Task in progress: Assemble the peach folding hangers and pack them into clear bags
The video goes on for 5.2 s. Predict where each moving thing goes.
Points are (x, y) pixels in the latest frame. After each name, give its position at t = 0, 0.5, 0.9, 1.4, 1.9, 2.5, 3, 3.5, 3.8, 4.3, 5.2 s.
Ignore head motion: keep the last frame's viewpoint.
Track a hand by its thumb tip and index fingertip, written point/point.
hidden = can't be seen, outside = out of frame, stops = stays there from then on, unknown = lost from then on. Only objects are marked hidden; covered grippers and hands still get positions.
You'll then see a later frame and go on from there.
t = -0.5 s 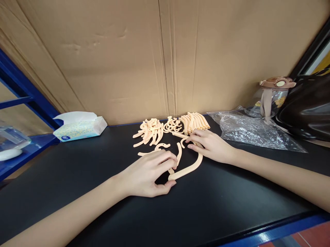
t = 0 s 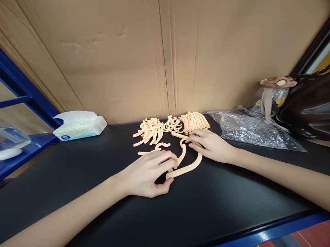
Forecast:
peach folding hanger: (187, 154) (187, 152) (186, 151) (186, 152) (187, 154) (189, 156) (195, 165) (194, 164) (190, 167) (181, 167) (176, 159)
left hand: (168, 176)/(172, 177) (166, 172)/(177, 172) (170, 165)/(175, 165) (172, 165)/(171, 167) (170, 164)/(173, 166) (171, 165)/(176, 164) (174, 167)/(180, 163) (175, 173)/(182, 160) (175, 175)/(180, 158) (177, 179)/(179, 158) (177, 181)/(180, 161)
right hand: (190, 144)/(186, 144) (190, 145)/(186, 144) (190, 147)/(183, 146) (191, 147)/(185, 148) (189, 149)/(190, 149) (188, 148)/(186, 146) (195, 150)/(187, 154) (194, 150)/(186, 153) (194, 153)/(186, 154) (194, 158)/(189, 159) (187, 162)/(188, 159)

